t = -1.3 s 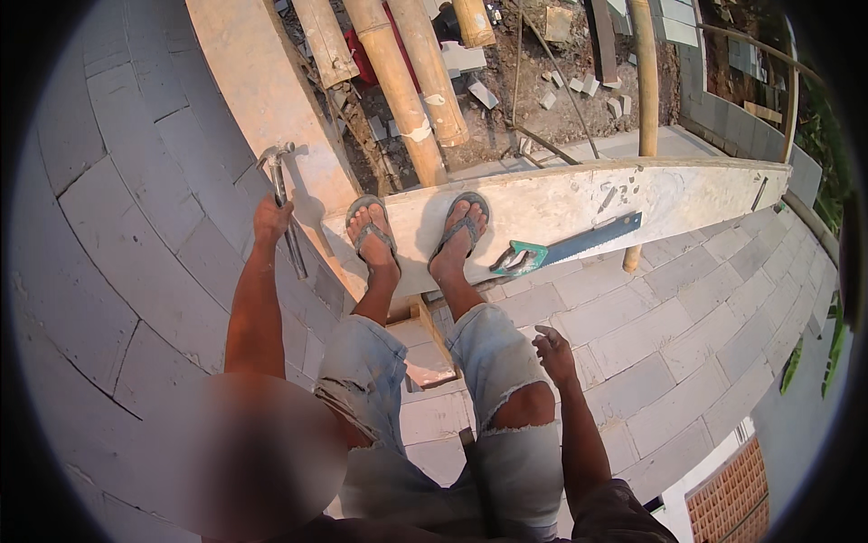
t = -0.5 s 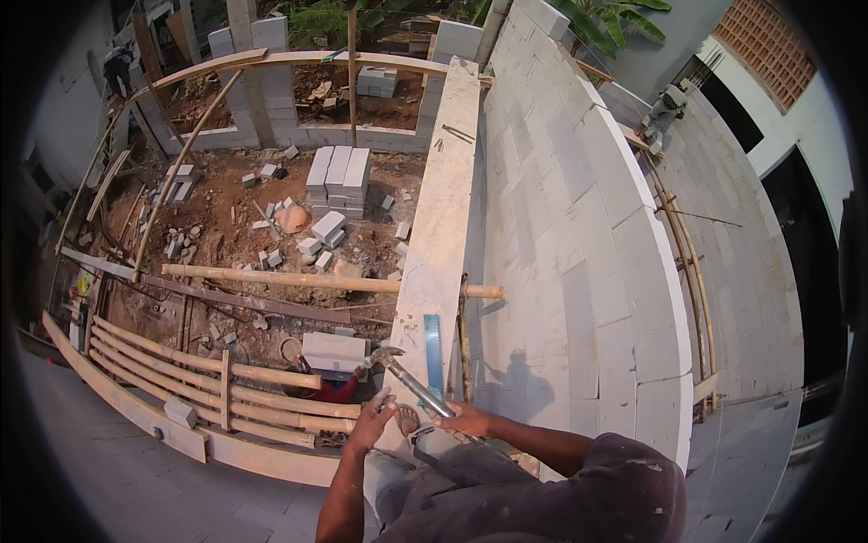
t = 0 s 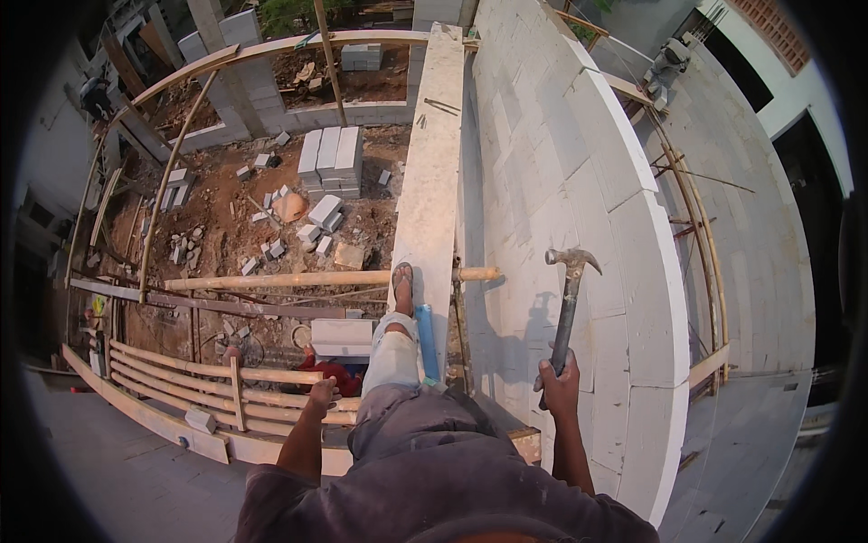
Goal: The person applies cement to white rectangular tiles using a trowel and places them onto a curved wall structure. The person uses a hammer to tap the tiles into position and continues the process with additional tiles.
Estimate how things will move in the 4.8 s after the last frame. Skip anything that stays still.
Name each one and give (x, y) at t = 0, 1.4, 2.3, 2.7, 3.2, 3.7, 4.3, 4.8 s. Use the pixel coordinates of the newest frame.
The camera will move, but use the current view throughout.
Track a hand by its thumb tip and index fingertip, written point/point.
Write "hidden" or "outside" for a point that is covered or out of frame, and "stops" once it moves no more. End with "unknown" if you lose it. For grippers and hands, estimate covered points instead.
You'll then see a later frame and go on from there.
metal claw hammer: (567, 315) (543, 8) outside outside outside outside outside outside
left hand: (334, 376)/(336, 380) (411, 40)/(408, 49) (450, 3)/(448, 9) outside outside outside outside outside
right hand: (540, 363)/(549, 347) (539, 14)/(542, 17) outside outside outside outside outside outside

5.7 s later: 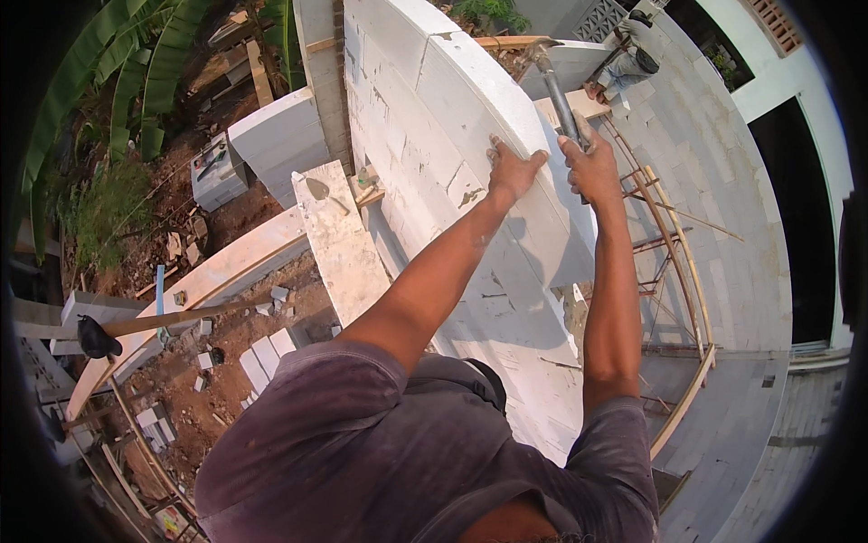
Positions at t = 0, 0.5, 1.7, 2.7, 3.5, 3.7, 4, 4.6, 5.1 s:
metal claw hammer: (559, 102) (573, 138) (722, 297) (547, 332) (533, 373) (563, 316) (575, 162) (577, 181) (577, 181)
left hand: (545, 156)/(492, 142) (547, 156)/(494, 141) (529, 132)/(470, 115) (510, 118)/(473, 109) (521, 126)/(464, 117) (501, 154)/(460, 148) (362, 274)/(349, 277) (353, 305)/(349, 305) (446, 290)/(429, 279)
right hand: (565, 139)/(578, 115) (578, 183)/(595, 154) (671, 336)/(691, 314) (526, 343)/(523, 343) (501, 418)/(513, 410) (538, 374)/(560, 357) (587, 214)/(602, 195) (524, 311)/(543, 285) (400, 516)/(395, 517)

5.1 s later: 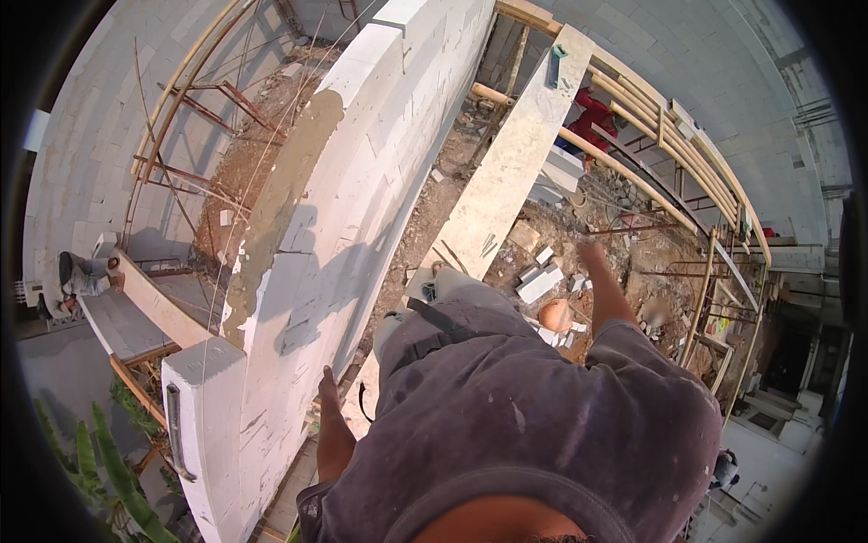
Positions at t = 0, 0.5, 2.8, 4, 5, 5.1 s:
left hand: (323, 365)/(328, 373) (405, 212)/(396, 218) outside outside (651, 52)/(651, 57) (647, 61)/(648, 67)
right hand: (565, 244)/(569, 247) (537, 289)/(535, 290) outside (622, 14)/(619, 17) (609, 76)/(606, 88) (602, 83)/(601, 99)

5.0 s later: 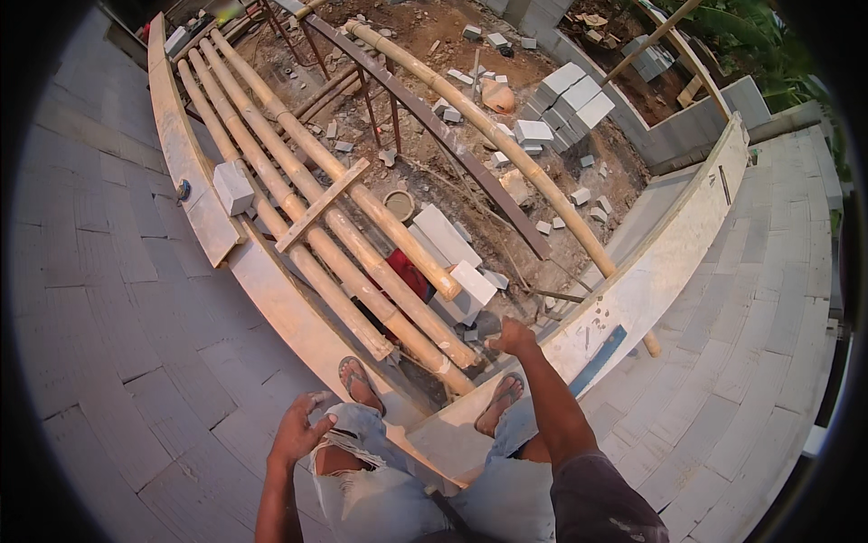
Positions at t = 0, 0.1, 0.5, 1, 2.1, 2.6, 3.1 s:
white rectangular concrete block: (468, 291) (468, 291) (486, 293) (501, 307) (396, 269) (318, 255) (324, 247)
left hand: (338, 422)/(331, 400) (360, 386)/(351, 363) (419, 385)/(410, 363) (463, 320)/(465, 320) (298, 297)/(306, 309) (256, 304)/(258, 316) (256, 292)/(251, 313)
right hand: (487, 346)/(502, 318) (483, 335)/(495, 300) (499, 314)/(505, 272) (529, 317)/(521, 272) (497, 236)/(492, 208) (380, 182)/(380, 184) (380, 181)/(393, 175)

